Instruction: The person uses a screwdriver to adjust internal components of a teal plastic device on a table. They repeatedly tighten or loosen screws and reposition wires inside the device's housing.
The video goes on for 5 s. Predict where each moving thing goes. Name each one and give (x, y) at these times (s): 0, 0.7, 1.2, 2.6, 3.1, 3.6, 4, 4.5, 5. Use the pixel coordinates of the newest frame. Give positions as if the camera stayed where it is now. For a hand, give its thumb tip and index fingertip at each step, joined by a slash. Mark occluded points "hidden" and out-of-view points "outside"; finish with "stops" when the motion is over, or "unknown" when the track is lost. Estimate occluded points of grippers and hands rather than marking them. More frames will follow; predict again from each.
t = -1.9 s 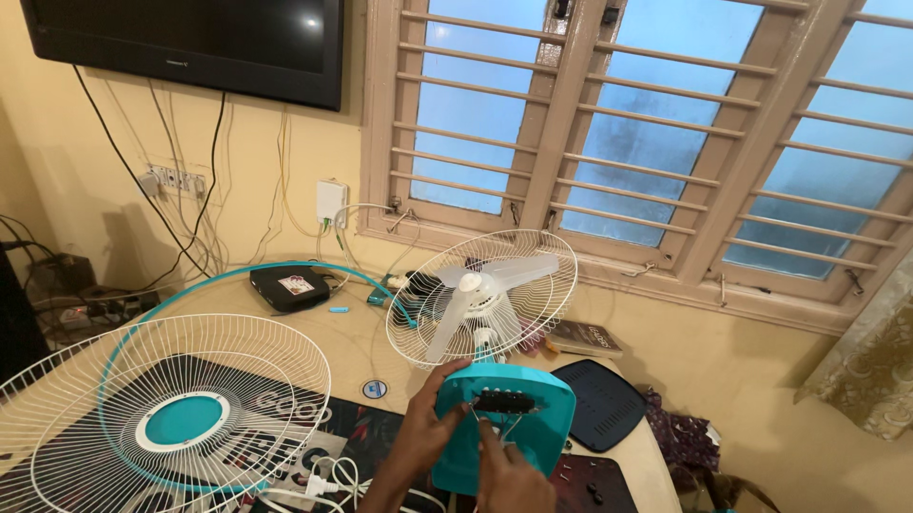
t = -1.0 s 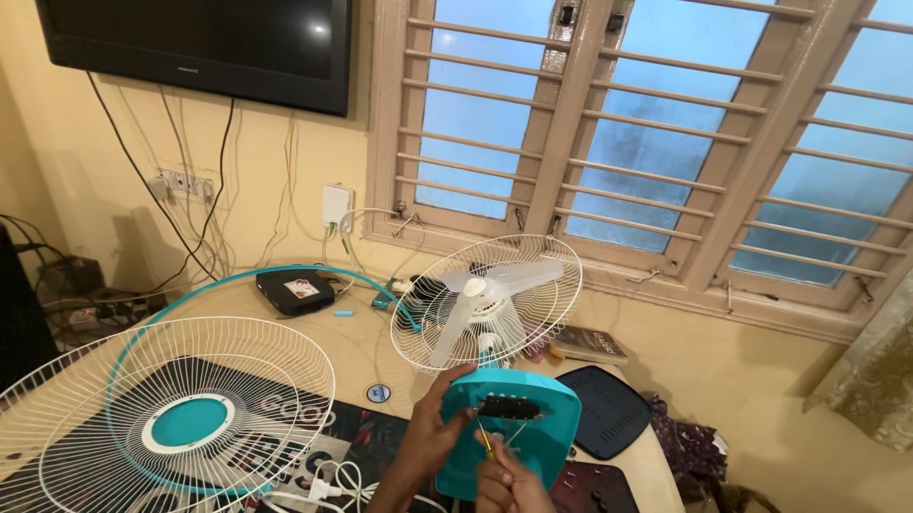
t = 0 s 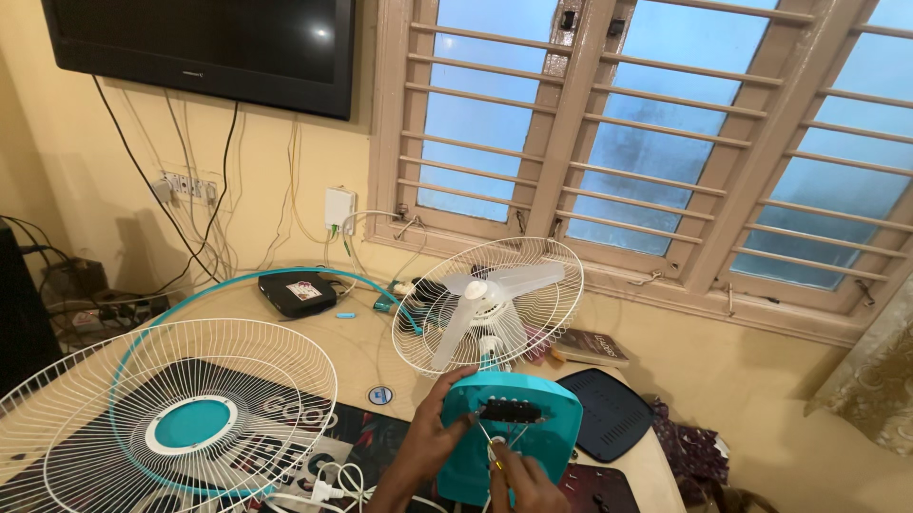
right hand: (498, 472)/(494, 446) (493, 464)/(496, 433) (487, 455)/(486, 449) (497, 467)/(496, 437) (493, 467)/(491, 439) (491, 459)/(490, 437) (506, 451)/(486, 449) (500, 457)/(504, 454) (496, 469)/(500, 442)

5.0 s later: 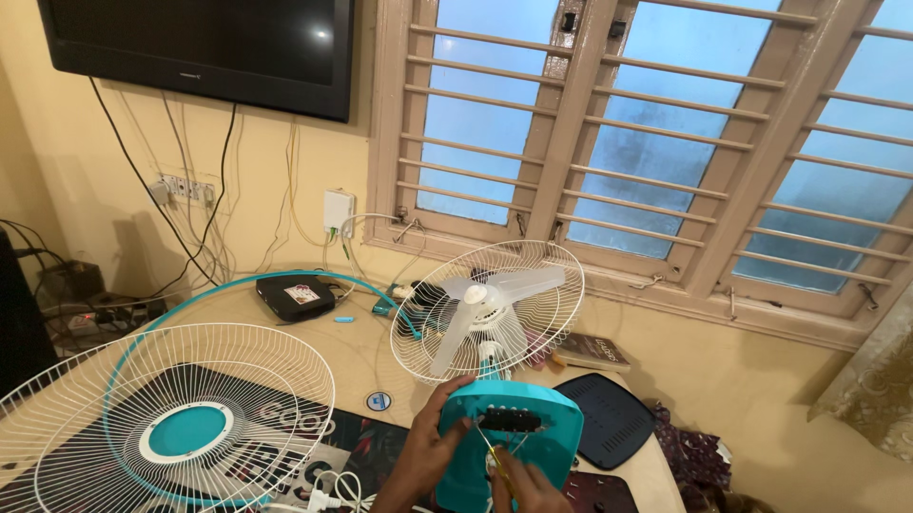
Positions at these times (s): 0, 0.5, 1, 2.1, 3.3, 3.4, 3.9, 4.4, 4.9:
right hand: (496, 476)/(500, 448) (489, 472)/(497, 439) (489, 461)/(487, 449) (524, 476)/(518, 458) (501, 483)/(495, 452) (499, 484)/(493, 452) (498, 476)/(494, 444) (492, 465)/(486, 451) (504, 466)/(496, 454)

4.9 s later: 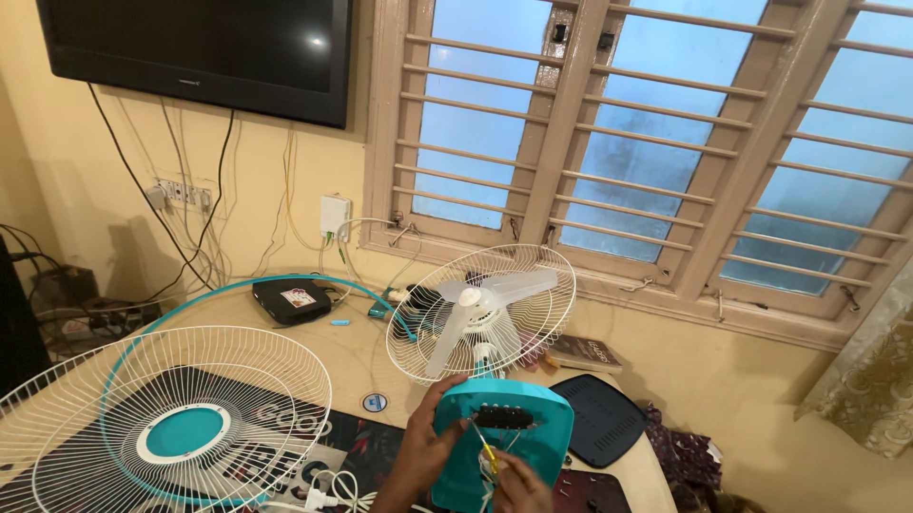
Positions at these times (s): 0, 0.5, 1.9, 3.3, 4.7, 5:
right hand: (501, 464)/(493, 452) (498, 480)/(495, 457) (491, 470)/(487, 442) (497, 460)/(498, 454) (480, 468)/(486, 454) (477, 466)/(490, 436)

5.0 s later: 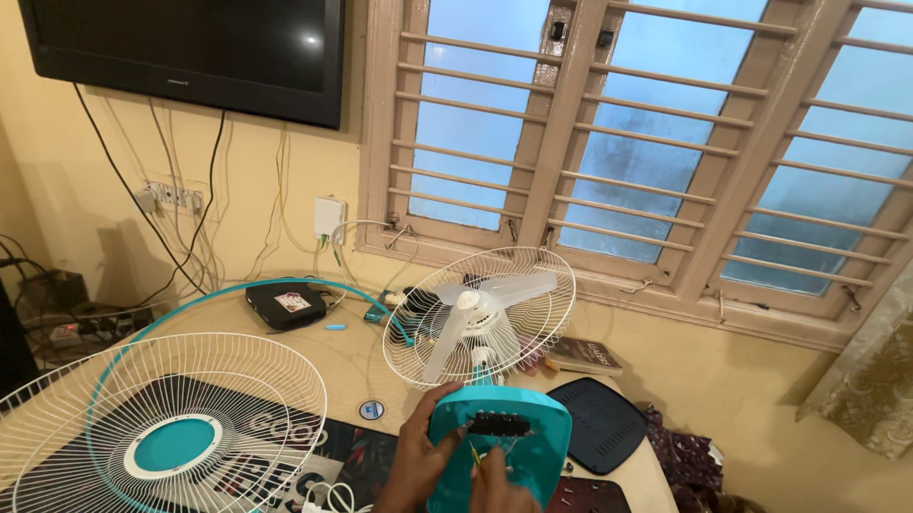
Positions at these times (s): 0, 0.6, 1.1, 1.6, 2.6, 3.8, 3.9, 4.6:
yellow-handled screwdriver: (476, 457) (477, 459) (481, 463) (496, 456) (484, 459) (487, 453) stops
right hand: (477, 473)/(490, 442) (478, 473)/(484, 478) (493, 465)/(484, 469) (505, 473)/(512, 471) (491, 481)/(495, 462) (497, 466)/(497, 467) (497, 462)/(497, 468) (493, 484)/(485, 449)

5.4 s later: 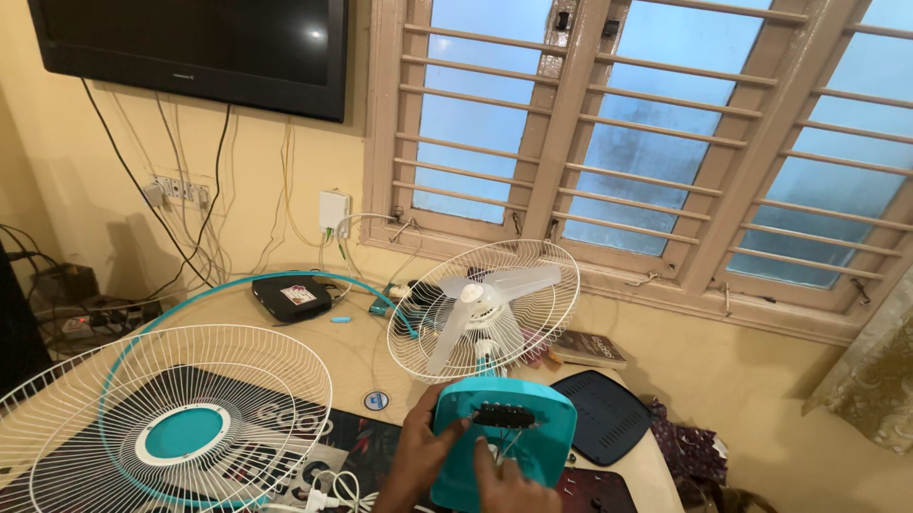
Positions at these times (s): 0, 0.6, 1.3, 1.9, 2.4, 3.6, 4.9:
yellow-handled screwdriver: (479, 440) (477, 442) (484, 448) (484, 445) (484, 444) (482, 445) (500, 452)
left hand: (468, 423)/(463, 384) (468, 421)/(463, 383) (466, 421)/(459, 383) (465, 418)/(462, 385) (463, 416)/(461, 386) (453, 422)/(460, 386) (452, 405)/(455, 388)
right hand: (490, 464)/(479, 433) (481, 463)/(480, 438) (493, 461)/(490, 455) (496, 476)/(495, 443) (496, 475)/(497, 453) (490, 464)/(487, 436) (510, 459)/(498, 460)

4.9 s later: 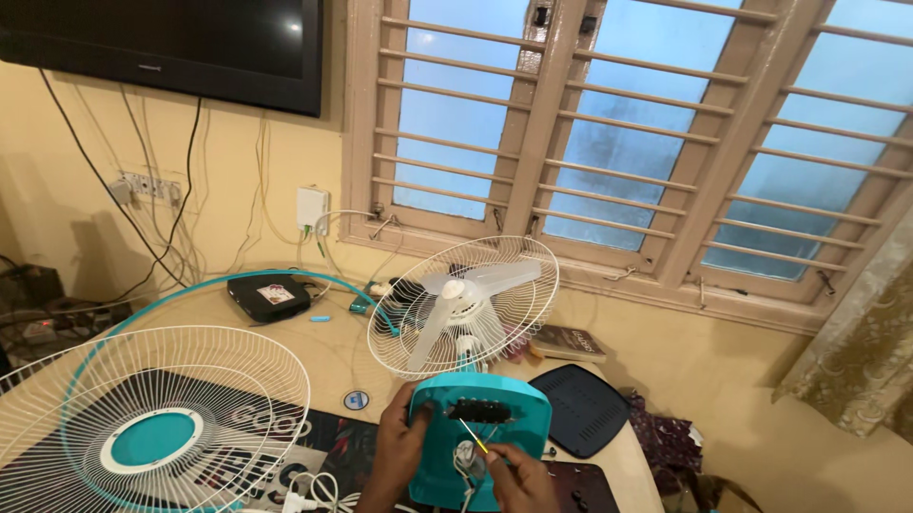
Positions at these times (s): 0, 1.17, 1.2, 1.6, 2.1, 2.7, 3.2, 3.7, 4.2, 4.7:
yellow-handled screwdriver: (482, 447) (592, 465) (590, 465) (573, 472) (562, 483) (513, 491) (504, 486) (505, 474) (506, 478) (500, 483)
left hand: (433, 403)/(436, 385) (457, 417)/(444, 379) (457, 417)/(445, 380) (453, 411)/(439, 377) (475, 448)/(462, 419) (480, 456)/(388, 382) (481, 458)/(390, 386) (477, 453)/(383, 382) (477, 457)/(380, 383) (471, 456)/(389, 390)
right hand: (492, 454)/(481, 456) (597, 480)/(595, 467) (595, 481)/(592, 467) (574, 487)/(574, 476) (551, 490)/(555, 481) (508, 487)/(514, 479) (501, 484)/(511, 473) (509, 489)/(511, 473) (506, 490)/(514, 471) (500, 493)/(507, 475)

